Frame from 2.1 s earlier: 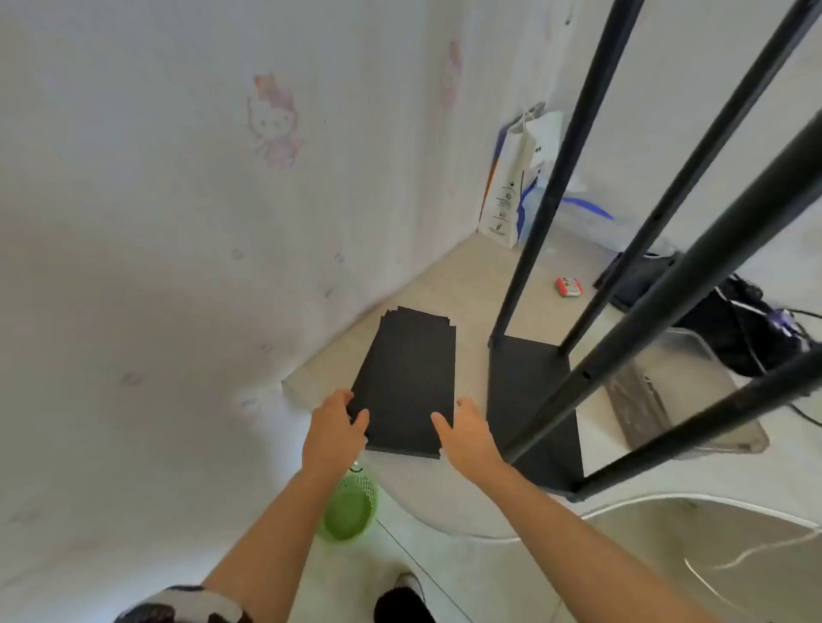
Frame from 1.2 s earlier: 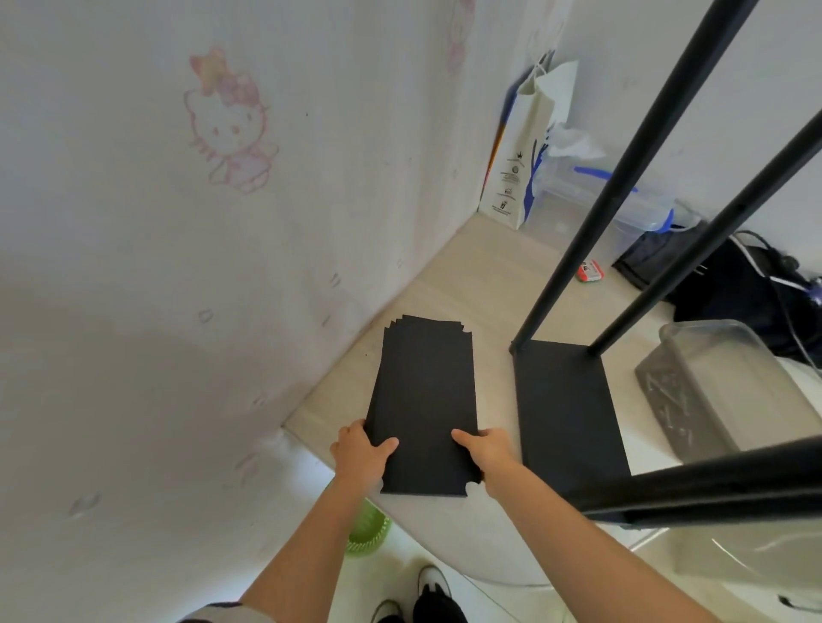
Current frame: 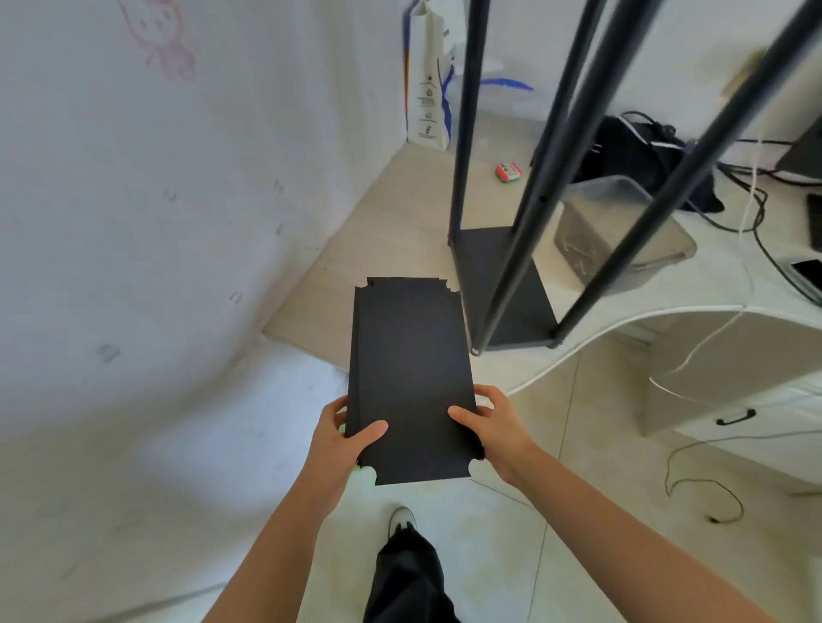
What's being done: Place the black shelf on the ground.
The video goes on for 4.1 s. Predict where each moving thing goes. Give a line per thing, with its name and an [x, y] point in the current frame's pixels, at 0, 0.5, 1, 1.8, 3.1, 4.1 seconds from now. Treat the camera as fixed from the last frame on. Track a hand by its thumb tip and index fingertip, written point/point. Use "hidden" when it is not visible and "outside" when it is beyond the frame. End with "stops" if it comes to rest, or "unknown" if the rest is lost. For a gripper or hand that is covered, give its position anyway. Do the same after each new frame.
black notched shelf panel: [415, 380] [568, 532] [748, 622] outside outside outside
black notched shelf panel: [355, 376] [505, 533] [707, 578] outside [650, 617] outside
left hand: [382, 421]/[358, 396] [552, 622]/[512, 567] outside/[695, 608] outside outside/[629, 614] outside/[658, 614]
right hand: [451, 410]/[463, 392] [639, 609]/[645, 572] outside outside outside outside

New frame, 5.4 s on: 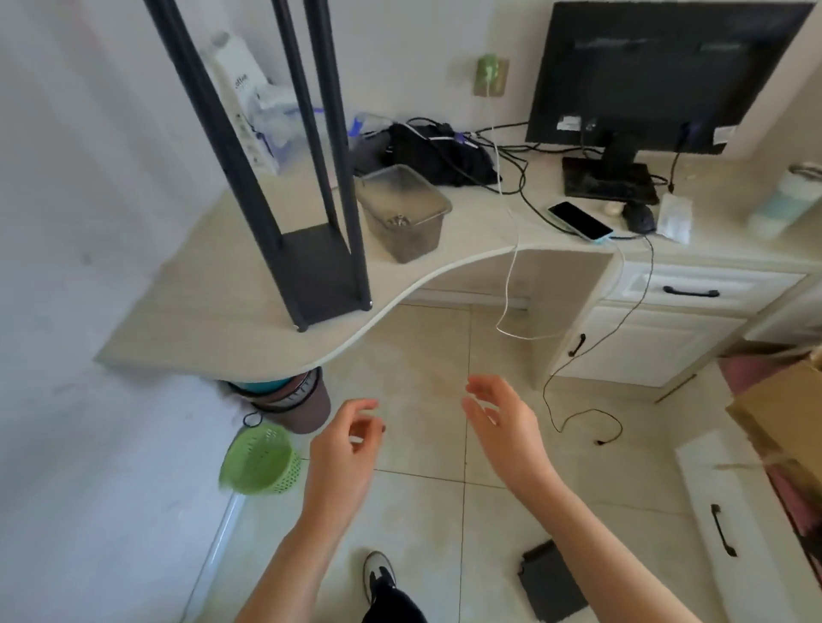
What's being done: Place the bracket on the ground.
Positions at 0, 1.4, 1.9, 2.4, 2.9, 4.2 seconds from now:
black four-post bracket: [319, 270] [288, 197] [282, 213] [275, 291] [383, 374] outside
left hand: [377, 423]/[382, 409] [231, 124]/[237, 129] [205, 82]/[214, 88] [189, 74]/[199, 91] [362, 101]/[366, 121] outside
right hand: [467, 400]/[467, 382] [324, 88]/[313, 82] [308, 54]/[297, 51] [324, 51]/[311, 55] [536, 101]/[518, 105] outside

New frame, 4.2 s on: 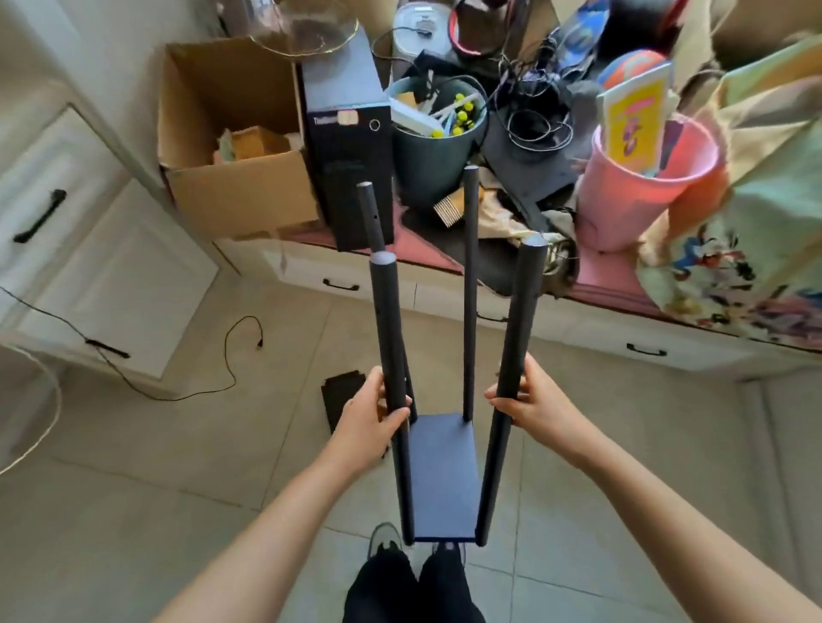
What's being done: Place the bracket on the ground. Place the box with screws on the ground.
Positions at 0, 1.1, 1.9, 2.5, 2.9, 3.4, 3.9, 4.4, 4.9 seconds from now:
black four-post bracket: [442, 475] [462, 429] [460, 429] [451, 424] stops
left hand: [406, 406]/[406, 381] [457, 422]/[463, 409] [449, 480]/[452, 466] [432, 489]/[433, 475] [284, 558]/[289, 538] outside outside outside outside
right hand: [494, 397]/[494, 359] [517, 432]/[520, 415] [516, 492]/[513, 474] [525, 518]/[521, 514] [425, 502]/[421, 483] outside outside outside outside

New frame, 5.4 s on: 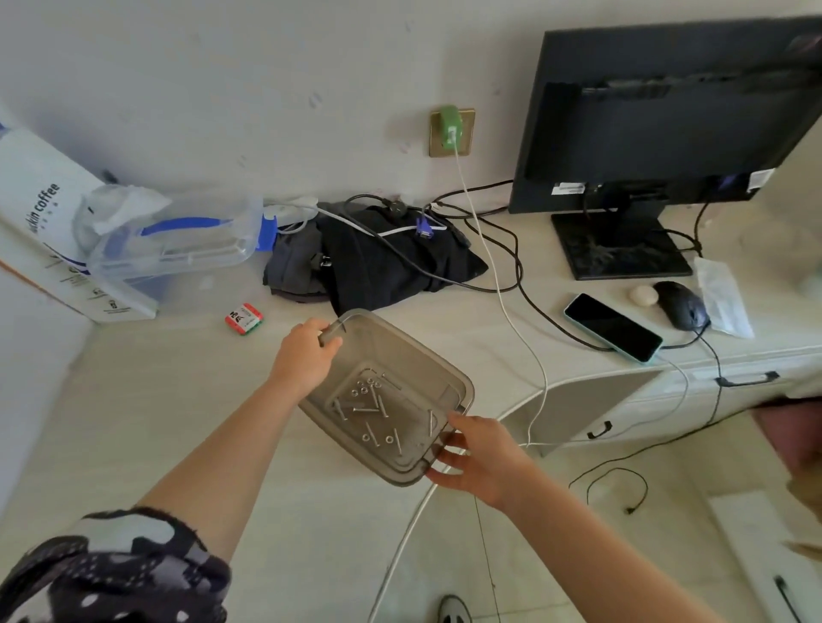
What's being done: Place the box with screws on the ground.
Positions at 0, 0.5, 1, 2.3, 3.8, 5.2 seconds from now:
translucent gray box with screws: [385, 398] [444, 474] outside hidden outside outside
left hand: [336, 338]/[326, 329] [383, 389]/[377, 395] [518, 574]/[503, 571] unknown
right hand: [438, 425]/[433, 430] [537, 517]/[536, 524] outside unknown

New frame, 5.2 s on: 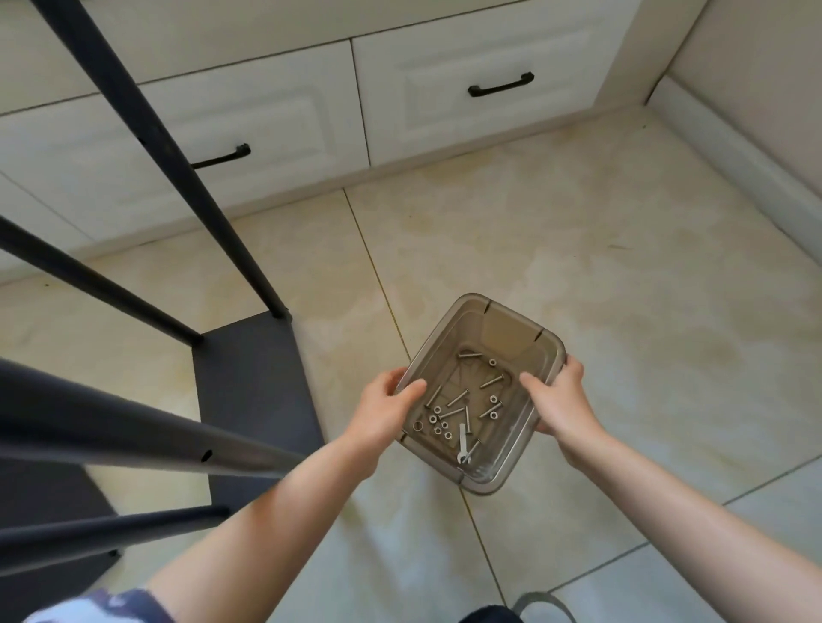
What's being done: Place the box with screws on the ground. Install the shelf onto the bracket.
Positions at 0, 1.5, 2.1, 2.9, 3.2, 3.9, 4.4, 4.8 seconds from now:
black four-post bracket: [254, 398] [254, 398] [254, 415] [297, 412] [300, 446] [275, 445] [265, 434] [256, 436]
translucent gray box with screws: [478, 392] [479, 371] stops
left hand: [423, 379]/[418, 368] [372, 441]/[370, 422] outside [3, 585]/outside [153, 549]/[139, 531] [95, 526]/[96, 456] outside outside
right hand: [523, 374]/[551, 355] [465, 363]/[467, 323] [136, 470]/[138, 389] [202, 329]/[238, 325] [257, 311]/[273, 299] [112, 434]/[74, 417] [91, 514]/[69, 431] [118, 421]/[65, 373]

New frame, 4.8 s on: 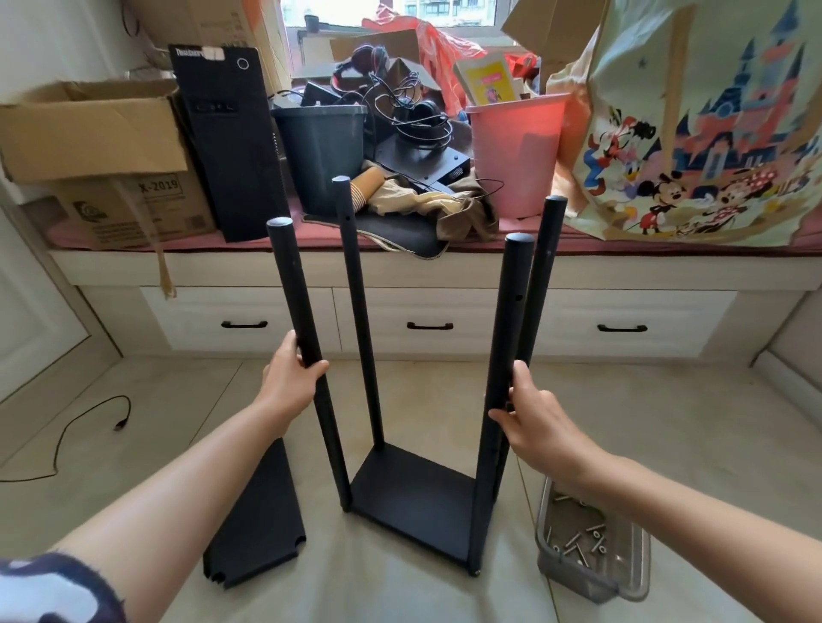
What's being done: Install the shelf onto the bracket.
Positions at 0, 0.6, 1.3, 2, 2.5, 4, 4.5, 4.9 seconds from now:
black notched shelf panel: [261, 516] [261, 516] [261, 516] [261, 516] [251, 501] [212, 479] [225, 495] [319, 401]
left hand: [326, 362]/[315, 333] [326, 391]/[314, 360] [298, 446]/[296, 438] [192, 575]/[196, 572] [225, 544]/[206, 550] [106, 472]/[129, 469] [30, 469]/[65, 487] [111, 382]/[131, 411]
right hand: [491, 409]/[496, 387] [518, 389]/[515, 368] [498, 436]/[503, 451] [333, 570]/[333, 585] [285, 561]/[286, 573] [274, 497]/[269, 501] [365, 476]/[352, 494] [475, 352]/[461, 376]

